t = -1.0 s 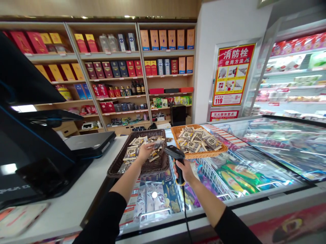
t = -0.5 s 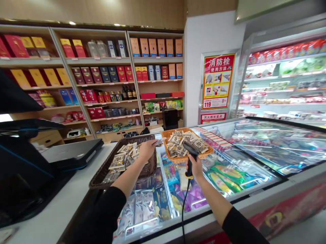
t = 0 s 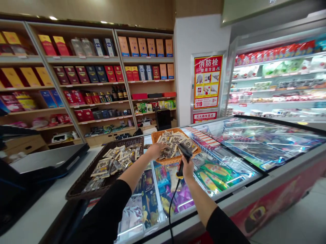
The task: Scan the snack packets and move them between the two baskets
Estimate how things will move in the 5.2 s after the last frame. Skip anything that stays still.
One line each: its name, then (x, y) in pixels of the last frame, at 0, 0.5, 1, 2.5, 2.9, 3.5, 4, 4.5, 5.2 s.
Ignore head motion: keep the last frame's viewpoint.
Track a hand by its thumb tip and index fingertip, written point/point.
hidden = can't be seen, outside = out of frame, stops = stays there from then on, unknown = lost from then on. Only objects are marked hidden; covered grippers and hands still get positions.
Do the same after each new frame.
black handheld barcode scanner: (185, 155) (160, 160) (162, 164) (154, 167) (153, 167) (182, 153) (185, 153) (161, 159) (155, 165)
small beige snack packet: hidden (131, 166) (127, 156) (133, 156) (136, 155) (151, 141) (168, 142) hidden hidden
left hand: (158, 151)/(167, 146) (130, 172)/(133, 161) (124, 156)/(126, 154) (131, 157)/(133, 153) (131, 158)/(134, 154) (150, 144)/(153, 139) (164, 146)/(170, 141) (130, 164)/(133, 152) (132, 155)/(128, 160)
right hand: (183, 155)/(182, 158) (157, 162)/(159, 164) (159, 165)/(160, 168) (152, 172)/(151, 173) (150, 173)/(150, 175) (180, 154)/(179, 155) (183, 153)/(183, 157) (159, 160)/(159, 161) (153, 170)/(153, 170)

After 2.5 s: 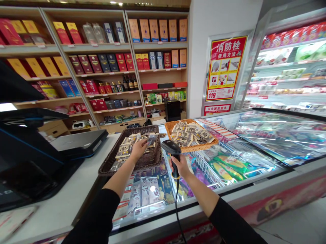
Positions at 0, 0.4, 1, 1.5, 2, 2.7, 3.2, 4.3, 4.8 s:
black handheld barcode scanner: (173, 152) (172, 153) (200, 141) (202, 142) (178, 146) (173, 151) (168, 155) hidden (202, 144)
small beige snack packet: (150, 142) (152, 142) (167, 129) (183, 131) hidden hidden hidden hidden hidden
left hand: (148, 143)/(149, 140) (148, 144)/(150, 140) (166, 132)/(169, 128) (179, 134)/(184, 130) (146, 149)/(148, 139) (150, 140)/(145, 145) (150, 139)/(147, 141) unknown
right hand: (171, 156)/(169, 158) (170, 157)/(168, 159) (197, 142)/(196, 144) (200, 142)/(199, 146) (177, 146)/(176, 148) (172, 155)/(171, 155) (167, 160)/(168, 163) unknown

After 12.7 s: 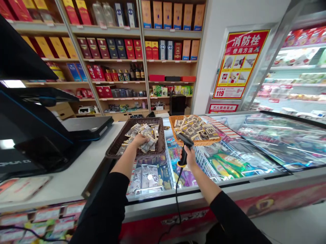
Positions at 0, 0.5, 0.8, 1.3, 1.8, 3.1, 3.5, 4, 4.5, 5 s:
black handheld barcode scanner: (185, 144) (176, 147) (172, 148) (184, 143) (205, 140) (176, 146) (171, 147) (187, 142) (199, 140) (210, 138)
small beige snack packet: (147, 144) (149, 134) (149, 133) (150, 133) (189, 126) hidden hidden hidden hidden hidden
small beige snack packet: hidden hidden hidden hidden hidden (150, 133) (151, 130) (156, 127) (194, 128) hidden
left hand: (150, 141)/(147, 140) (148, 130)/(144, 130) (147, 129)/(143, 129) (152, 131)/(149, 130) (188, 129)/(192, 130) (154, 133)/(151, 130) (154, 131)/(152, 129) (157, 128)/(155, 125) (193, 129)/(200, 129) (191, 127)/(196, 124)
right hand: (184, 145)/(184, 147) (175, 153)/(175, 154) (172, 155)/(173, 159) (183, 147)/(181, 149) (205, 141)/(200, 144) (175, 150)/(174, 151) (170, 152)/(170, 156) (187, 145)/(185, 146) unknown

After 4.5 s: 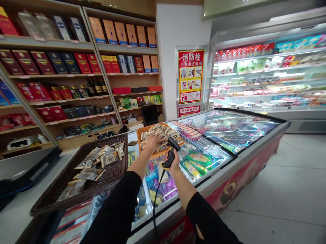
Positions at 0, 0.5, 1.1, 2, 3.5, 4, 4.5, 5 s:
black handheld barcode scanner: (162, 152) (173, 147) (146, 156) (145, 159) (172, 145) (175, 146) (165, 150) (146, 160)
small beige snack packet: hidden hidden (96, 176) (103, 150) (130, 140) (153, 136) hidden hidden
left hand: (159, 141)/(165, 139) (155, 140)/(160, 135) (100, 180)/(95, 169) (104, 153)/(103, 156) (130, 142)/(133, 138) (152, 139)/(157, 135) (111, 157)/(114, 151) (115, 168)/(113, 164)

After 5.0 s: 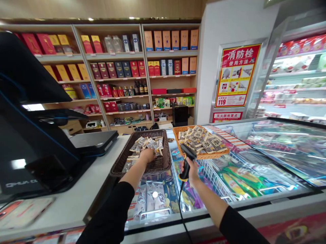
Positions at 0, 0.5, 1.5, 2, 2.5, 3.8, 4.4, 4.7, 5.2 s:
black handheld barcode scanner: (188, 156) (180, 159) (176, 161) (180, 158) (210, 150) (184, 159) (186, 156) (177, 159) (175, 160)
small beige snack packet: (153, 150) (153, 140) (158, 143) (158, 144) (183, 142) hidden hidden hidden hidden
small beige snack packet: hidden hidden hidden hidden hidden (133, 162) (158, 141) stops
left hand: (156, 157)/(154, 152) (154, 142)/(153, 145) (159, 145)/(156, 145) (158, 146)/(158, 146) (183, 146)/(184, 148) (135, 169)/(133, 156) (159, 139)/(158, 140) (157, 140)/(155, 143) (157, 141)/(156, 142)
right hand: (187, 157)/(185, 160) (179, 164)/(177, 165) (174, 165)/(175, 170) (179, 162)/(179, 165) (207, 150)/(205, 153) (182, 161)/(182, 162) (183, 160)/(182, 162) (176, 165)/(178, 169) (176, 167)/(177, 168)

